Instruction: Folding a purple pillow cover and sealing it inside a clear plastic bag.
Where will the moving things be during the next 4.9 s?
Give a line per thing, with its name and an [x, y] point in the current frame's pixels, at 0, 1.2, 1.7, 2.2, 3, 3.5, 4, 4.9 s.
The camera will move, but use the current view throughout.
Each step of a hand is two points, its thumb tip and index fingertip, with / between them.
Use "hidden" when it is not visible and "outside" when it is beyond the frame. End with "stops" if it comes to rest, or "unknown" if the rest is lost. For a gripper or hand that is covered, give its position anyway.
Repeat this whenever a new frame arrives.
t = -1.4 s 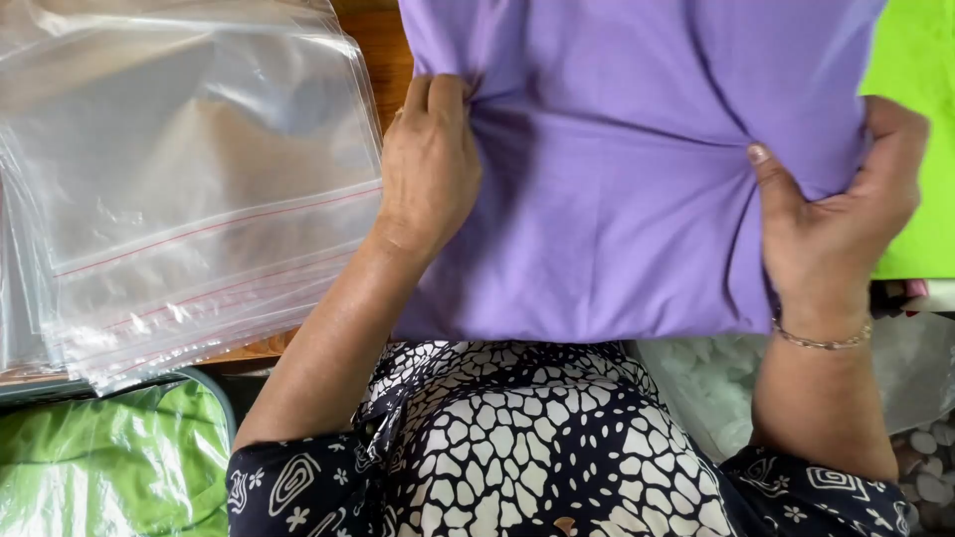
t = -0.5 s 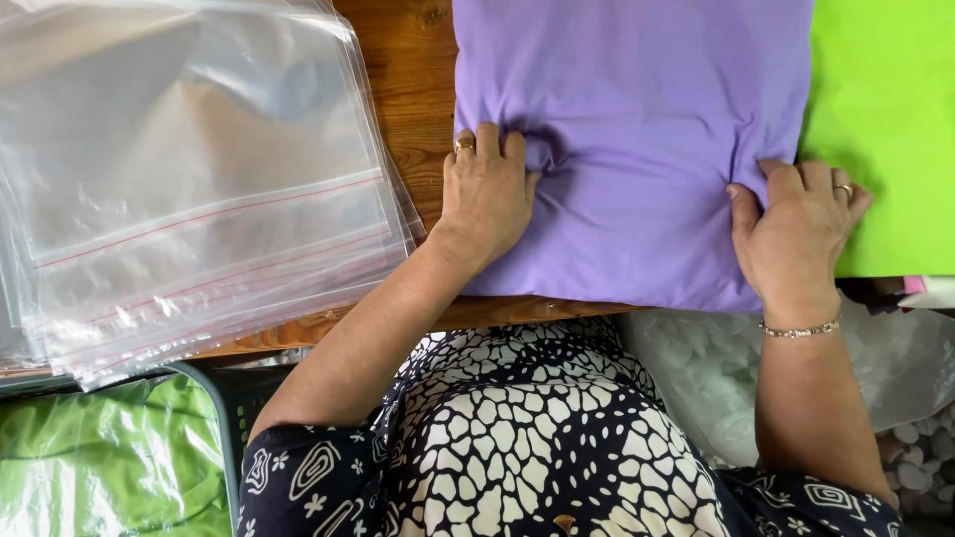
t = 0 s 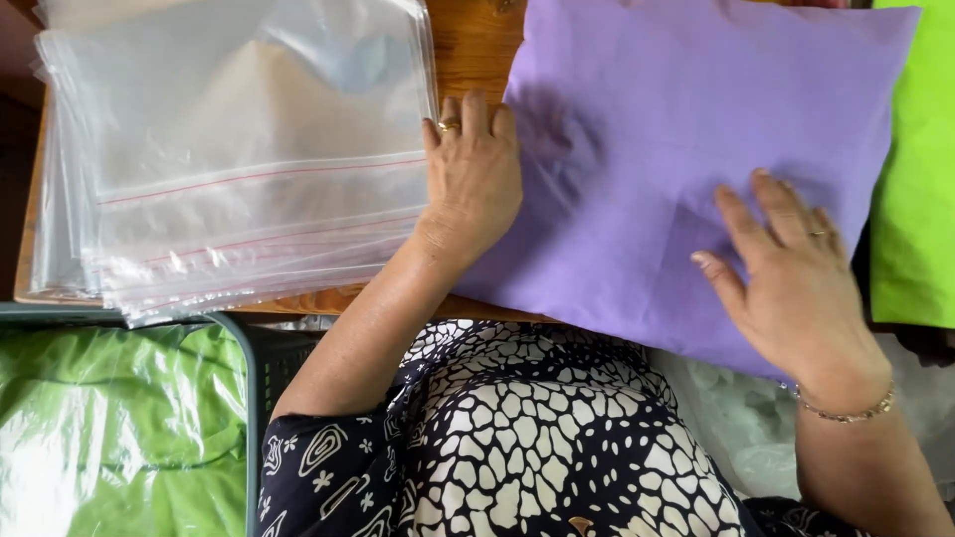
clear plastic zip bag: [246, 90] [292, 105] [297, 102] [303, 122] [340, 94] [345, 84] [347, 80] [380, 66]
left hand: [493, 158]/[498, 125] [387, 151]/[407, 153] [396, 154]/[415, 159] [436, 92]/[451, 79] [497, 97]/[480, 68] [486, 32]/[456, 25] [468, 85]/[497, 57] [387, 68]/[424, 27]
right hand: [698, 254]/[720, 188] [595, 265]/[585, 196] [580, 246]/[569, 187] [499, 155]/[506, 176] [548, 80]/[541, 105] [576, 64]/[573, 91] [538, 97]/[533, 129] [560, 166]/[546, 96]

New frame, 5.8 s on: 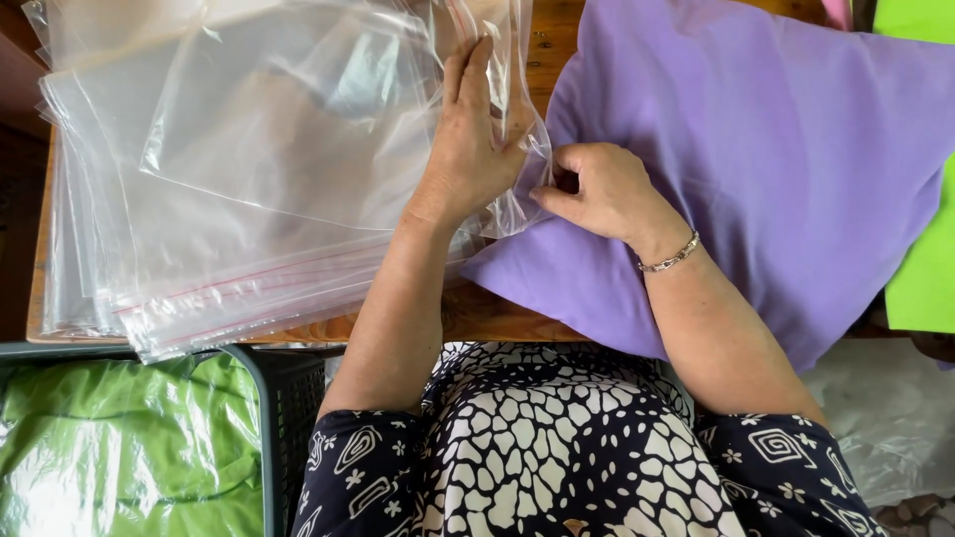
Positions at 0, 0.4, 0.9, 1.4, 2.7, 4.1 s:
purple pillow cover: [724, 179] [724, 179] [726, 193] [728, 193] [729, 215] [714, 205]
clear plastic zip bag: [351, 112] [356, 107] [354, 110] [344, 113] [369, 131] [411, 129]
left hand: [512, 139]/[485, 40] [485, 100]/[475, 30] [610, 204]/[552, 89] [603, 216]/[556, 96] [535, 131]/[549, 109] [642, 168]/[638, 119]
right hand: [533, 197]/[561, 199] [533, 206]/[569, 201] [740, 68]/[774, 28] [737, 120]/[763, 59] [716, 225]/[685, 156] [618, 279]/[683, 118]

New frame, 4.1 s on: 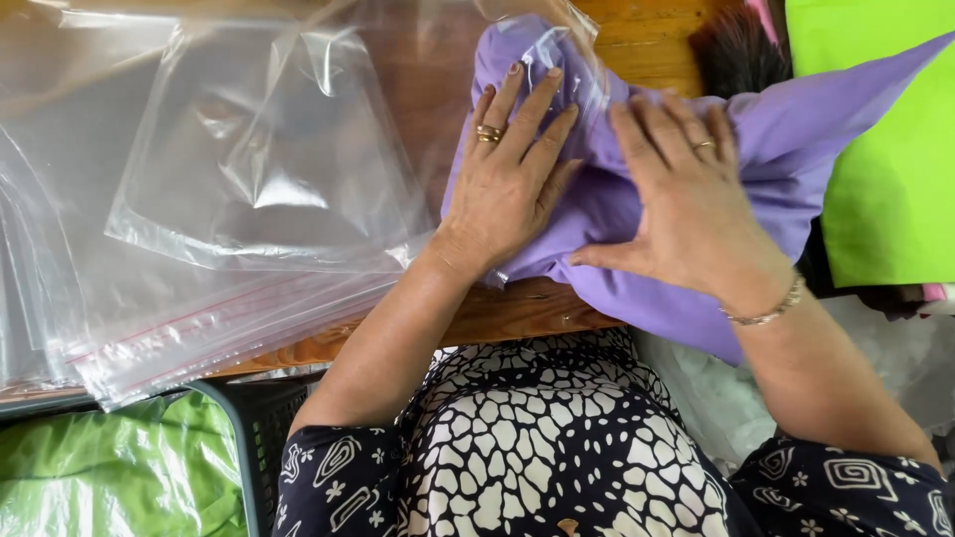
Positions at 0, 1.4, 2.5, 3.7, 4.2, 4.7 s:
purple pillow cover: [649, 186] [604, 185] [584, 171] [599, 156] [614, 188] [595, 176]
clear plastic zip bag: [351, 142] [381, 143] [371, 131] [404, 143] [366, 155] [405, 148]
left hand: [580, 158]/[571, 112] [645, 192]/[635, 108] [648, 201]/[615, 97] [645, 195]/[626, 202] [562, 102]/[563, 103] [658, 119]/[676, 94]
right hand: [572, 268]/[614, 107] [635, 227]/[632, 239] [632, 209]/[641, 185] [687, 185]/[718, 172] [692, 228]/[700, 228] [684, 218]/[723, 190]

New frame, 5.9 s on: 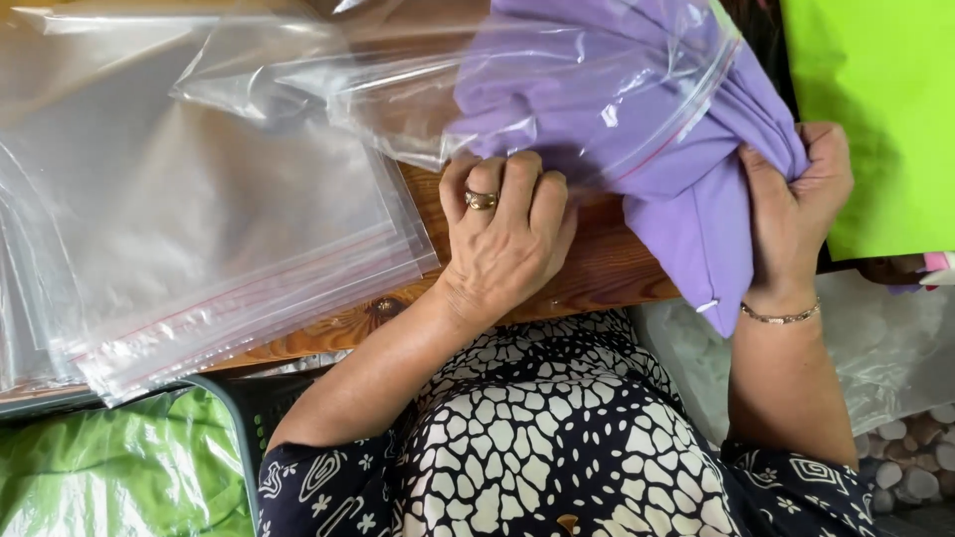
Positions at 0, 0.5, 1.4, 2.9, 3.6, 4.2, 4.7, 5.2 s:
purple pillow cover: [634, 127] [545, 141] [498, 135] [494, 138] [478, 138] [510, 144] [513, 142] [503, 140]
clear plastic zip bag: [470, 82] [432, 127] [418, 134] [509, 137] [492, 138] [532, 150] [542, 146] [533, 145]
left hand: [557, 185]/[546, 196] [659, 278]/[627, 272] [653, 153]/[644, 60] [631, 125]/[583, 33] [584, 125]/[569, 39] [606, 130]/[571, 42] [576, 130]/[537, 58] [596, 139]/[548, 37]
right hand: [753, 136]/[781, 157] [630, 195]/[689, 109] [627, 127]/[621, 111] [749, 71]/[708, 51] [638, 104]/[647, 85] [659, 171]/[641, 142] [813, 70]/[722, 79] [661, 82]/[666, 78]

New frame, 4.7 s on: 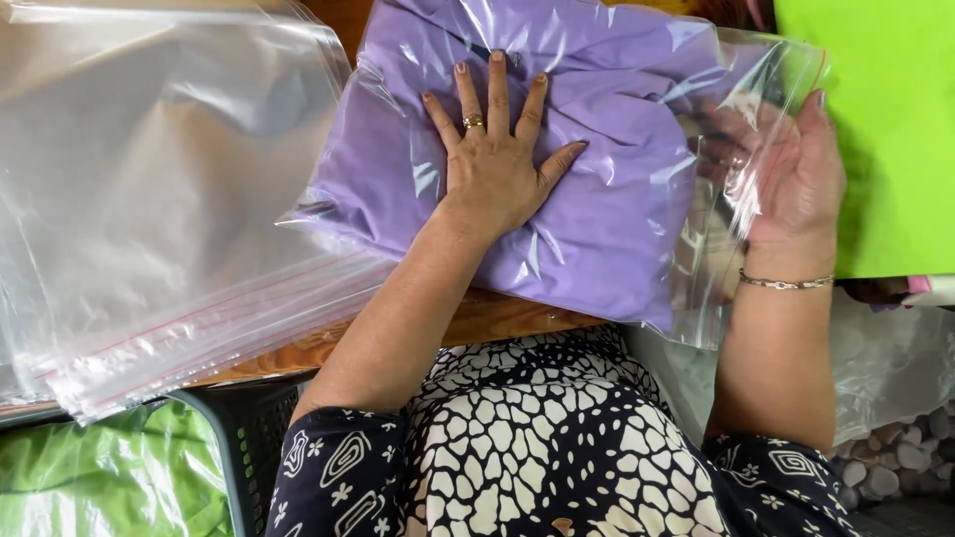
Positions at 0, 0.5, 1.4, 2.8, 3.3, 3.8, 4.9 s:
purple pillow cover: [515, 157] [505, 153] [539, 165] [511, 160] [490, 159] [495, 161] [523, 189]
clear plastic zip bag: [545, 161] [535, 160] [561, 171] [540, 162] [520, 165] [519, 167] [549, 188]
left hand: [580, 147]/[541, 72] [601, 158]/[556, 54] [625, 190]/[598, 92] [554, 138]/[518, 64] [555, 160]/[513, 84] [569, 123]/[521, 59] [547, 113]/[490, 42]
right hand: [818, 100]/[726, 103] [665, 102]/[667, 96] [830, 121]/[738, 41] [668, 229]/[659, 215] [652, 242]/[644, 259] [784, 184]/[730, 183] [566, 107]/[594, 40]

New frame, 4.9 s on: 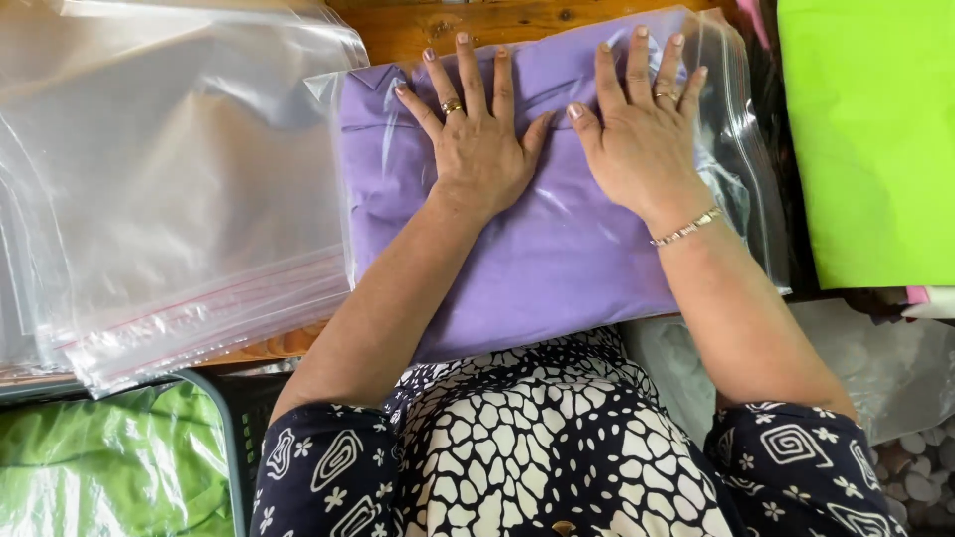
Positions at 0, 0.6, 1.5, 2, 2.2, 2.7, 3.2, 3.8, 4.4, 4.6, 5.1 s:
purple pillow cover: [530, 186] [536, 194] [537, 197] [544, 202] [567, 166] [563, 175] [566, 166] [572, 169] stops
clear plastic zip bag: [555, 186] [557, 189] [558, 194] [562, 202] [585, 165] [597, 173] stops
left hand: [556, 114]/[504, 46] [554, 135]/[504, 75] [507, 118]/[466, 57] [486, 123]/[471, 110] [497, 90]/[488, 85] [534, 115]/[497, 52] [533, 104]/[498, 46] [534, 108]/[498, 52] [539, 111]/[503, 51] [538, 109]/[502, 53] [568, 191]/[532, 133]
right hand: [574, 108]/[603, 47] [564, 142]/[592, 85] [569, 139]/[599, 85] [601, 127]/[610, 102] [626, 114]/[662, 67] [560, 123]/[582, 59] [549, 113]/[575, 52] [548, 115]/[576, 55] [513, 221]/[551, 139] [515, 224]/[552, 143] [538, 210]/[558, 142]

